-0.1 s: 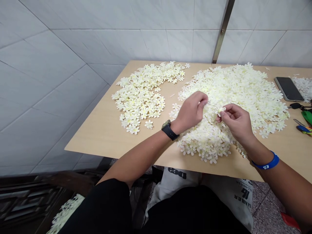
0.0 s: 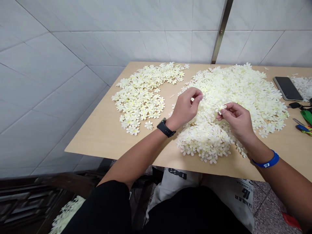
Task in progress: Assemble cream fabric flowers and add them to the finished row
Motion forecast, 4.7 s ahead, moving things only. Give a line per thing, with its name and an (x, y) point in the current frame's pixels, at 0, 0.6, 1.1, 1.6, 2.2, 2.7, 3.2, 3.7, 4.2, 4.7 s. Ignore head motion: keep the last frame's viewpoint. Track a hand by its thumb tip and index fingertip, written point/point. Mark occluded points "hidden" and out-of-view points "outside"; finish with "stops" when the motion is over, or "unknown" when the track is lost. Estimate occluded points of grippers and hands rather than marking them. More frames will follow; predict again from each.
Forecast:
small stack of cream fabric flower petals: (222, 109) (217, 111) (217, 112) (217, 113) (217, 113) (217, 112) (217, 113) (216, 113) (216, 115) (214, 114)
left hand: (203, 98)/(202, 103) (215, 109)/(215, 112) (216, 110)/(216, 113) (220, 111)/(215, 114) (216, 110)/(214, 114) (218, 109)/(214, 114) (221, 110)/(215, 114) (221, 109)/(213, 114) (219, 111)/(213, 116) (211, 110)/(209, 115)
right hand: (219, 110)/(223, 111) (215, 115)/(219, 113) (214, 115)/(218, 113) (216, 116)/(219, 114) (216, 117)/(219, 114) (217, 117)/(218, 113) (216, 117)/(218, 114) (217, 117)/(218, 114) (216, 116)/(218, 117) (212, 117)/(217, 117)

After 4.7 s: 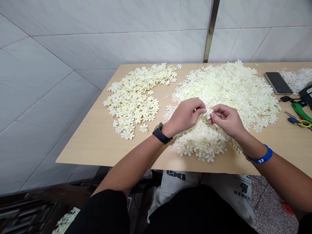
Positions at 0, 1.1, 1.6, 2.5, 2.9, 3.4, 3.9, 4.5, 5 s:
small stack of cream fabric flower petals: (208, 113) (208, 111) (207, 112) (210, 108) (209, 109) (208, 111) (209, 111) (209, 109) (211, 107)
left hand: (205, 109)/(203, 114) (205, 109)/(206, 113) (207, 109)/(205, 113) (208, 108)/(207, 110) (206, 108)/(208, 110) (207, 108)/(206, 112) (206, 107)/(204, 112) (204, 107)/(204, 110) (208, 108)/(208, 106)
right hand: (206, 116)/(212, 115) (207, 113)/(209, 114) (207, 114)/(209, 115) (209, 109)/(212, 111) (208, 113)/(209, 112) (208, 115)/(210, 113) (207, 114)/(211, 113) (207, 112)/(213, 113) (209, 110)/(213, 111)

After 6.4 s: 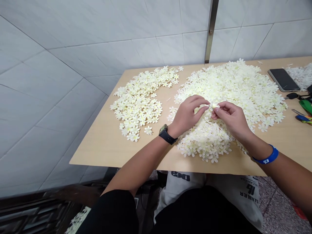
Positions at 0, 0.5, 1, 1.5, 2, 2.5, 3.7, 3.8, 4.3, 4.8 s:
left hand: (207, 106)/(209, 105) (210, 108)/(209, 112) (213, 110)/(210, 112) (213, 111)/(209, 113) (213, 109)/(208, 112) (209, 108)/(208, 108) (215, 110)/(209, 113) (215, 111)/(209, 114) (205, 100)/(200, 105) (211, 108)/(210, 110)

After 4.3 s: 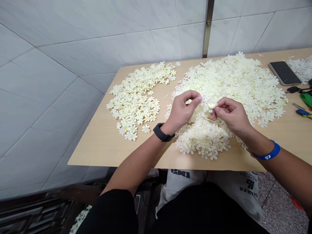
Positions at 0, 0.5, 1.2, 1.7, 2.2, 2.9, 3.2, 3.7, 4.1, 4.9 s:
small stack of cream fabric flower petals: (213, 105) (210, 105) (209, 106) (212, 103) (210, 106) (211, 106) (211, 108) (210, 107) (220, 98) (211, 106)
left hand: (203, 95)/(198, 101) (210, 104)/(209, 106) (209, 102)/(204, 108) (203, 102)/(203, 104) (212, 105)/(209, 108) (211, 102)/(206, 108) (215, 106)/(210, 110) (212, 103)/(205, 107) (199, 94)/(196, 99) (212, 104)/(210, 105)
right hand: (210, 109)/(215, 111) (211, 106)/(211, 107) (208, 109)/(212, 111) (213, 104)/(215, 107) (211, 107)/(212, 109) (211, 107)/(214, 111) (210, 108)/(213, 111) (210, 108)/(213, 111) (218, 100)/(222, 105) (213, 107)/(213, 110)

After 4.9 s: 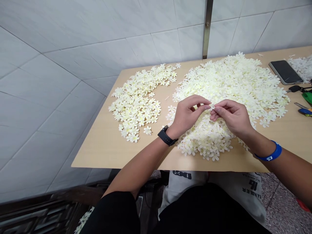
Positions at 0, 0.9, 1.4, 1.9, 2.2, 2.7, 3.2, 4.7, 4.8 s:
left hand: (213, 105)/(211, 106) (212, 106)/(210, 110) (213, 106)/(210, 110) (212, 107)/(210, 110) (212, 108)/(210, 110) (212, 108)/(210, 111) (210, 108)/(209, 112) (206, 106)/(202, 110) (205, 105)/(201, 110)

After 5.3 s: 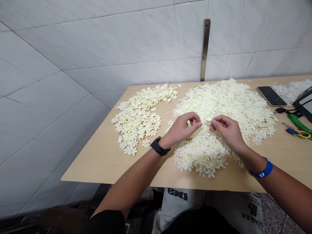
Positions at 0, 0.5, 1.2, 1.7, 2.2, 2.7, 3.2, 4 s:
small stack of cream fabric flower petals: (209, 120) (205, 125) (206, 126) (206, 127) (206, 122) (209, 121) (206, 125) (207, 126)
left hand: (202, 122)/(199, 124) (204, 123)/(204, 126) (205, 123)/(204, 127) (206, 125)/(204, 128) (203, 121)/(201, 124) (202, 121)/(199, 124) (206, 125)/(206, 127) (206, 125)/(207, 128)
right hand: (210, 120)/(211, 124) (207, 124)/(208, 127) (206, 125)/(208, 128) (206, 126)/(208, 129) (207, 124)/(210, 128) (211, 120)/(213, 124) (207, 124)/(207, 127) (207, 127)/(207, 128)

